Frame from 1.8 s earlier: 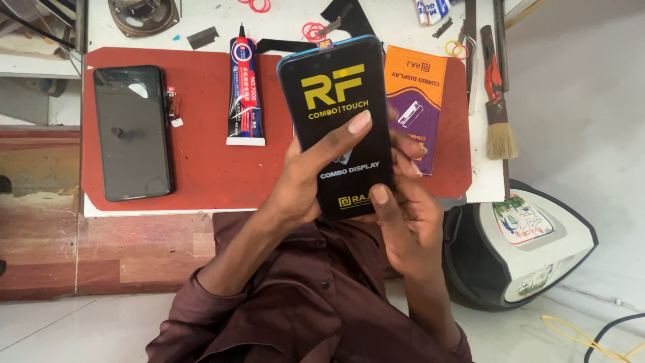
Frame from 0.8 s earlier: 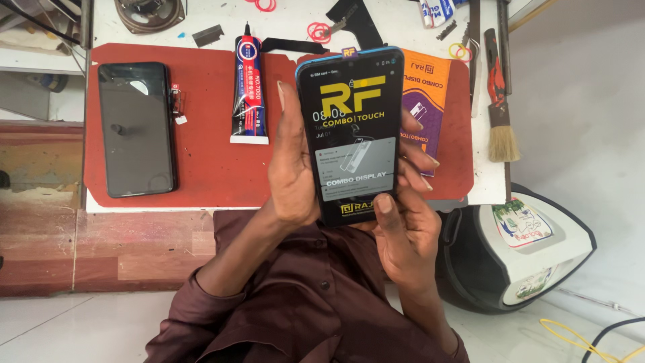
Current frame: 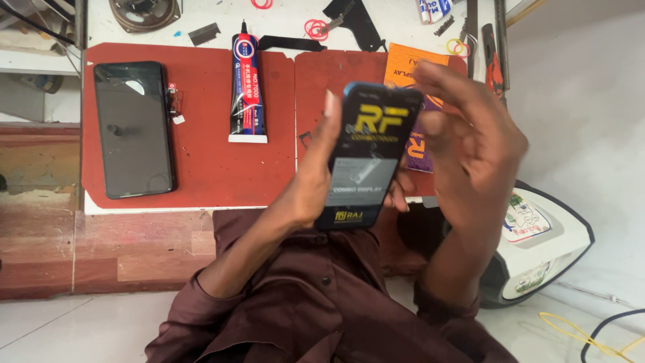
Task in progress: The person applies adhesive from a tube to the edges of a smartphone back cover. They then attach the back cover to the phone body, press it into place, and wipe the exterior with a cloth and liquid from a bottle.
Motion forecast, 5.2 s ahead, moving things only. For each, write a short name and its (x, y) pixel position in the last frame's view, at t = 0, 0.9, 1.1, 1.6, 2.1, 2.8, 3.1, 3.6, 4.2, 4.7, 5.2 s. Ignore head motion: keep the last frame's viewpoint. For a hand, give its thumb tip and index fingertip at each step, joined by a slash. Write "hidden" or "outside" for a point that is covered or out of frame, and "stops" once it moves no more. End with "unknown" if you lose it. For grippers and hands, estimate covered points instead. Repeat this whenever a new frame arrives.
blue smartphone: (365, 158) (346, 132) (340, 120) (267, 120) (267, 130) (342, 167) (332, 173) (287, 170) (221, 147) (257, 166) (314, 169)
clear printed screen film: (365, 158) (381, 213) (405, 243) (462, 111) (420, 96) (437, 92) (415, 94) (407, 100) (424, 82) stops
small silver screwdriver: hidden hidden hidden (346, 127) (346, 127) (346, 127) (346, 127) (346, 127) (339, 141) (371, 92) (371, 92)
small SIM card tray: (304, 138) (304, 138) (304, 138) (304, 138) (304, 138) (304, 138) (304, 138) (304, 138) (304, 138) (323, 132) (350, 124)
left hand: (318, 100)/(408, 141) (283, 74)/(383, 108) (275, 65)/(381, 111) (196, 81)/(302, 102) (196, 93)/(304, 112) (308, 105)/(378, 139) (293, 113)/(366, 141) (226, 113)/(322, 134) (148, 111)/(251, 126) (196, 136)/(278, 129) (327, 177)/(342, 105)
right hand: (428, 113)/(430, 80) (417, 243)/(437, 236) (482, 303)/(511, 275) (486, 40)/(487, 43) (433, 31)/(439, 36) (453, 24)/(454, 24) (439, 27)/(444, 23) (406, 51)/(419, 11) (353, 141)/(337, 140) (318, 146)/(302, 130) (414, 109)/(404, 89)

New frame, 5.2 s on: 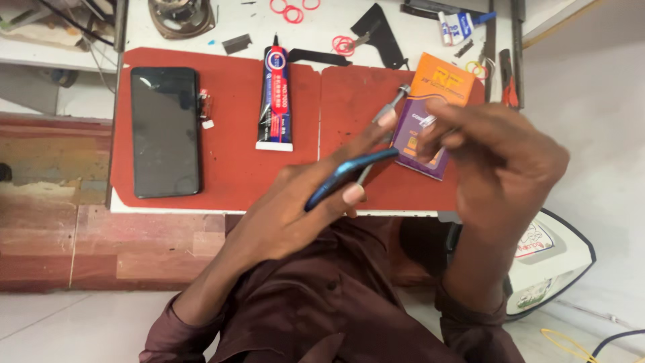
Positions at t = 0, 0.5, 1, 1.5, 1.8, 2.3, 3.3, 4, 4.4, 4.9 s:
blue smartphone: (349, 179) (379, 168) (383, 186) (396, 187) (397, 185) (397, 183) (425, 159) (401, 157) (352, 202) (318, 181)
clear printed screen film: (433, 103) (433, 103) (433, 103) (433, 103) (433, 103) (433, 103) (433, 103) (433, 103) (430, 105) (436, 123)
orange and purple display packet: (433, 111) (433, 111) (433, 111) (433, 111) (433, 111) (433, 111) (433, 111) (433, 111) (451, 103) (447, 118)
small SIM card tray: (390, 142) (447, 130) (443, 138) hidden hidden hidden hidden hidden hidden hidden
left hand: (364, 189)/(377, 120) (401, 166)/(404, 94) (429, 181)/(428, 102) (440, 185)/(437, 117) (443, 184)/(442, 111) (432, 187)/(445, 108) (448, 172)/(452, 100) (424, 174)/(439, 96) (385, 175)/(391, 136) (315, 124)/(351, 98)
right hand: (447, 129)/(442, 110) (465, 141)/(457, 127) (471, 132)/(450, 137) (453, 146)/(447, 139) (454, 140)/(454, 136) (440, 162)/(451, 149) (441, 162)/(463, 75) (419, 146)/(417, 98) (405, 105)/(466, 55) (436, 108)/(484, 57)

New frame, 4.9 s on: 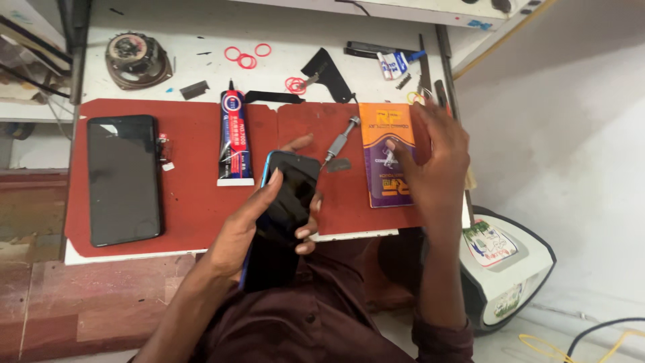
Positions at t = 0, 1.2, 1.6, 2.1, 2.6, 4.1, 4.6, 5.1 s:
blue smartphone: (280, 220) (361, 144) (365, 147) (376, 147) (459, 156) (450, 135) stops
clear printed screen film: (389, 154) (406, 147) stops
orange and purple display packet: (389, 154) (405, 148) stops
plastic bottle with silver cap: hidden hidden hidden hidden (287, 104) (300, 114) stops
left hand: (271, 170)/(306, 141) (45, 229)/(3, 190) (37, 248)/outside (143, 192)/(53, 136) (320, 152)/(279, 68) unknown
right hand: (387, 142)/(419, 97) (359, 151)/(351, 159) (364, 154)/(357, 155) (374, 154)/(367, 158) (461, 165)/(450, 156) (446, 137)/(442, 142) (447, 133)/(446, 138) (446, 135)/(447, 136)

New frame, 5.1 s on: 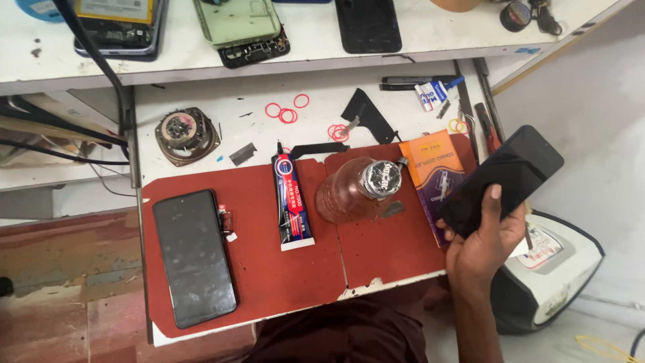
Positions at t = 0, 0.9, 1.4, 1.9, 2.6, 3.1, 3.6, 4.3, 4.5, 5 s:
blue smartphone: (500, 183) (521, 194) (507, 215) (304, 297) (365, 296) (389, 294) (369, 329) (340, 301) (342, 291) (340, 288)
plastic bottle with silver cap: (356, 189) (356, 189) (356, 189) (356, 189) (567, 235) (572, 255) (500, 252) (469, 258) (474, 257) (476, 254)
small white cloth: hidden (373, 232) (388, 247) stops
left hand: (62, 236)/(26, 219) (387, 279)/(393, 272) (405, 288)/(398, 258) (299, 302)/(316, 260) (381, 286)/(390, 273) (404, 267)/(412, 285) (380, 298)/(393, 305) (325, 264)/(370, 279) (339, 267)/(371, 260) (340, 265)/(361, 261)
right hand: (495, 185)/(494, 181) (506, 212)/(528, 184) (488, 233)/(500, 207) (362, 244)/(386, 184) (513, 246)/(567, 211) (516, 265)/(557, 227) (476, 269)/(507, 230) (466, 248)/(467, 239) (458, 237)/(466, 238) (460, 231)/(471, 233)

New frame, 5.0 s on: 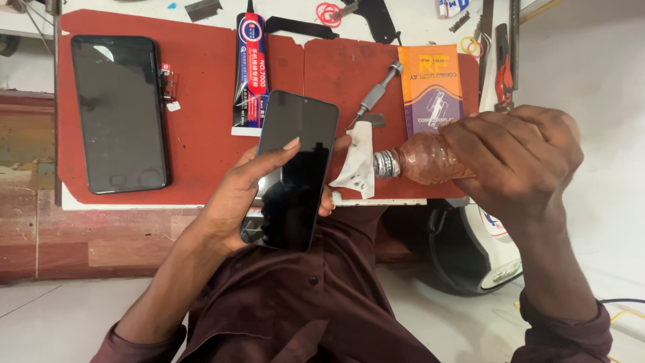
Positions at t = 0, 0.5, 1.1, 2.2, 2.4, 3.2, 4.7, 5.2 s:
blue smartphone: (290, 170) (292, 170) (290, 168) (292, 169) (292, 170) (290, 169) (286, 168) (327, 172)
plastic bottle with silver cap: (451, 156) (449, 156) (473, 163) (471, 153) (472, 148) (487, 162) (358, 23) (358, 23)
small white cloth: (357, 161) (357, 161) (357, 161) (357, 161) (357, 161) (357, 161) (357, 163) (400, 144)
left hand: (294, 139)/(322, 149) (295, 141)/(318, 149) (292, 137)/(332, 142) (292, 136)/(325, 153) (291, 137)/(329, 147) (288, 137)/(321, 150) (283, 135)/(326, 147) (324, 133)/(330, 118)
right hand: (441, 130)/(453, 132) (442, 127)/(447, 133) (460, 134)/(468, 141) (452, 123)/(469, 128) (458, 112)/(470, 125) (472, 130)/(495, 131) (363, 159)/(380, 138) (431, 147)/(425, 146)

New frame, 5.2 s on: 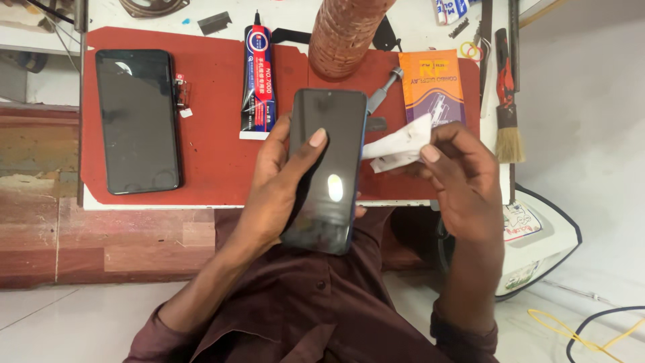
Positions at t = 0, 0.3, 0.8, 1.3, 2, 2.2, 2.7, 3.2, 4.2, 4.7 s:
blue smartphone: (324, 171) (344, 157) (352, 135) (412, 139) (379, 120) (394, 130) (384, 139) (378, 137) (419, 193) (412, 190)
small white cloth: (400, 144) (415, 153) (368, 183) (444, 159) (420, 205) (412, 191) (409, 231) (403, 219) (480, 199) (451, 198)
left hand: (320, 133)/(327, 120) (358, 133)/(348, 105) (366, 127)/(343, 101) (423, 133)/(400, 90) (391, 114)/(362, 68) (404, 130)/(377, 77) (384, 121)/(376, 79) (382, 128)/(362, 75) (401, 211)/(440, 156) (406, 210)/(422, 140)
right hand: (427, 145)/(422, 145) (435, 166)/(431, 163) (380, 186)/(394, 172) (451, 161)/(475, 164) (425, 200)/(448, 182) (430, 200)/(448, 195) (413, 232)/(427, 225) (419, 219)/(439, 213) (495, 165)/(504, 171) (465, 171)/(465, 163)

